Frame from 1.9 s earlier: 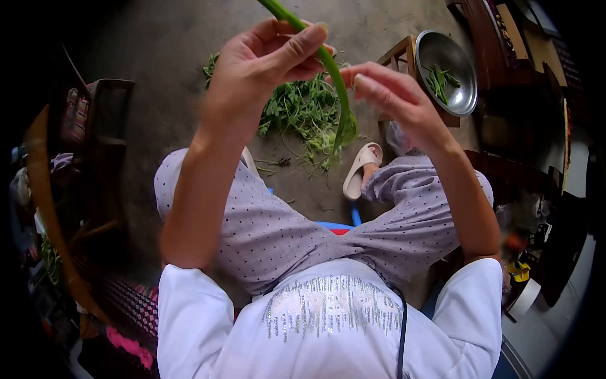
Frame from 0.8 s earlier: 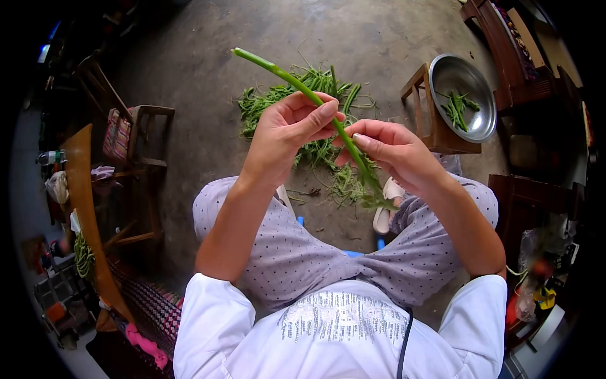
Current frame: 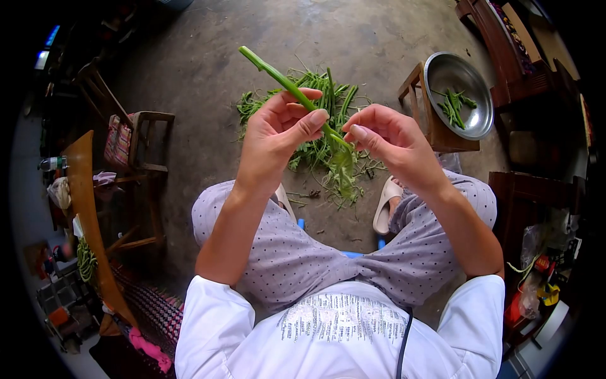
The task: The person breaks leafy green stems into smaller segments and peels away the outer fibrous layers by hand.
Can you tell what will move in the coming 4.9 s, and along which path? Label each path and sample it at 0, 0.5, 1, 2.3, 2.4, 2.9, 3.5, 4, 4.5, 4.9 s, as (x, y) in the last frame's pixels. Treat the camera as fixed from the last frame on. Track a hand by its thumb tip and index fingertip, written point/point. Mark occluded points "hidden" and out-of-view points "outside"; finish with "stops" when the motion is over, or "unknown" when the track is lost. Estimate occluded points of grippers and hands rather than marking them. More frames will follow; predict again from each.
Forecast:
leafy green stem: (320, 118) (319, 112) (318, 110) (346, 110) (350, 110) (362, 93) (364, 139) (373, 159) (393, 142) (382, 124)
long bare green stalk segment: hidden hidden hidden hidden hidden hidden (293, 92) (278, 79) (457, 92) (457, 92)
left hand: (320, 114)/(317, 94) (324, 114)/(317, 93) (319, 111)/(311, 91) (338, 111)/(342, 98) (339, 114)/(343, 103) (353, 98)/(352, 91) (243, 59)/(254, 48) (247, 49)/(251, 38) (419, 92)/(404, 80) (379, 133)/(374, 118)
right hand: (356, 128)/(347, 131) (349, 132)/(345, 131) (348, 134)/(348, 123) (365, 120)/(364, 110) (366, 120)/(365, 110) (370, 104)/(370, 100) (364, 136)/(366, 131) (384, 162)/(379, 156) (393, 127)/(393, 124) (396, 104)/(385, 116)

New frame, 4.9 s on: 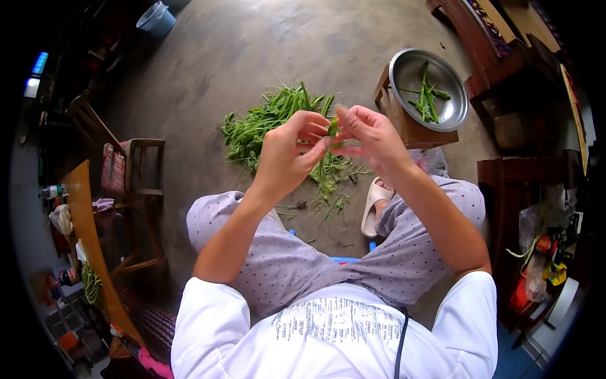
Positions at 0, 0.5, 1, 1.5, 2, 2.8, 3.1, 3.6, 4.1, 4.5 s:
leafy green stem: (332, 131) (316, 151) (290, 152) (301, 157) (299, 159) (302, 153) stops
left hand: (330, 139)/(325, 126) (306, 141)/(303, 122) (278, 139)/(278, 114) (291, 144)/(290, 121) (290, 146)/(290, 122) (295, 146)/(299, 132) (294, 146)/(301, 128) (295, 141)/(299, 125) (288, 136)/(288, 118) (295, 139)/(298, 123)
right hand: (341, 110)/(337, 122) (316, 126)/(318, 130) (334, 151)/(335, 146) (316, 135)/(311, 130) (323, 130)/(327, 127) (314, 148)/(311, 142) (319, 142)/(316, 137) (315, 141)/(312, 137) (323, 141)/(321, 139) (315, 141)/(313, 136)

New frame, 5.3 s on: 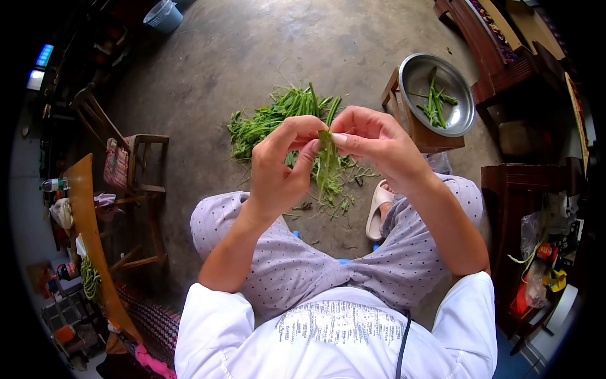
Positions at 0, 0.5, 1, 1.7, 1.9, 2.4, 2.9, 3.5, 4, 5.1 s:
leafy green stem: (327, 159) (328, 150) (328, 150) (304, 158) (303, 159) (312, 165) (311, 170) (320, 139) (314, 159) (319, 165)
small green leaf sprig: hidden hidden (344, 127) (388, 98) (377, 114) hidden hidden hidden hidden hidden
left hand: (318, 139)/(321, 126) (316, 138)/(321, 128) (317, 145)/(322, 133) (298, 146)/(302, 131) (295, 148)/(293, 129) (312, 146)/(308, 127) (312, 146)/(310, 131) (316, 147)/(314, 136) (312, 147)/(314, 129) (301, 124)/(301, 123)
right hand: (337, 139)/(333, 138) (337, 132)/(332, 134) (359, 103)/(349, 106) (415, 73)/(402, 68) (398, 80)/(382, 81) (325, 143)/(322, 129) (321, 145)/(323, 135) (323, 144)/(328, 134) (327, 132)/(320, 146) (322, 139)/(325, 143)

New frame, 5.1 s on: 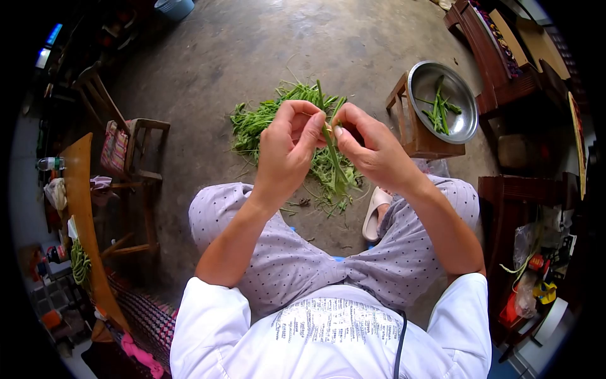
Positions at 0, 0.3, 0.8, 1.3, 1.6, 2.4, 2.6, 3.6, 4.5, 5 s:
leafy green stem: (333, 156) (295, 131) (267, 137) (317, 153) (321, 153) (315, 144) (317, 140) (307, 122) (325, 149) (320, 146)
left hand: (320, 115)/(318, 114) (261, 91)/(263, 90) (226, 100)/(236, 95) (290, 124)/(298, 116) (302, 129)/(306, 118) (300, 131)/(307, 124) (303, 131)/(307, 122) (260, 122)/(239, 112) (304, 135)/(285, 128) (306, 137)/(289, 131)
right hand: (339, 130)/(341, 135) (351, 161)/(355, 155) (365, 173)/(358, 160) (318, 146)/(315, 138) (324, 138)/(321, 133) (323, 138)/(324, 133) (323, 136)/(324, 131) (381, 132)/(376, 126) (329, 139)/(328, 133) (328, 143)/(329, 134)

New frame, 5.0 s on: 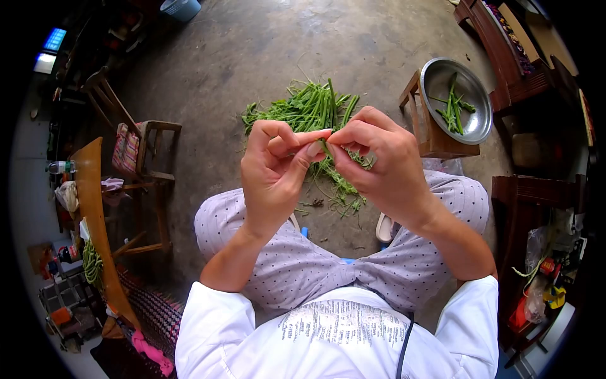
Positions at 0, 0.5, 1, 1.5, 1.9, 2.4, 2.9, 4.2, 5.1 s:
leafy green stem: (329, 153) (320, 139) (330, 150) (334, 151) (334, 151) (334, 155) (331, 149) (343, 149) (338, 138)
left hand: (314, 144)/(296, 138) (275, 129)/(253, 123) (287, 129)/(270, 118) (311, 136)/(315, 123) (305, 135)/(317, 123) (315, 138)/(324, 129) (318, 141)/(326, 130) (315, 139)/(325, 129) (294, 125)/(298, 111)
right hand: (338, 150)/(338, 141) (358, 138)/(357, 139) (361, 146)/(356, 134) (343, 155)/(344, 145) (342, 144)/(340, 136) (341, 145)/(338, 137) (342, 145)/(341, 138) (342, 147)/(339, 138) (355, 119)/(349, 121)

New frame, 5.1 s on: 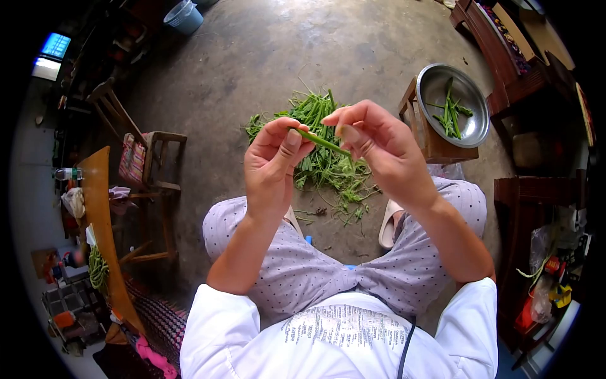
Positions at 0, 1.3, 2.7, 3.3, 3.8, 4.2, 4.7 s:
leafy green stem: (331, 146) (323, 149) (265, 141) (277, 143) (316, 143) (333, 148) (329, 145)
left hand: (291, 135)/(295, 122) (311, 143)/(315, 124) (238, 126)/(245, 111) (261, 134)/(262, 129) (302, 144)/(292, 134) (314, 152)/(320, 137) (314, 150)/(315, 138)
right hand: (345, 128)/(341, 129) (340, 162)/(336, 155) (333, 170)/(333, 182) (348, 159)/(344, 153) (331, 159)/(329, 152) (342, 154)/(348, 146) (338, 151)/(343, 146)

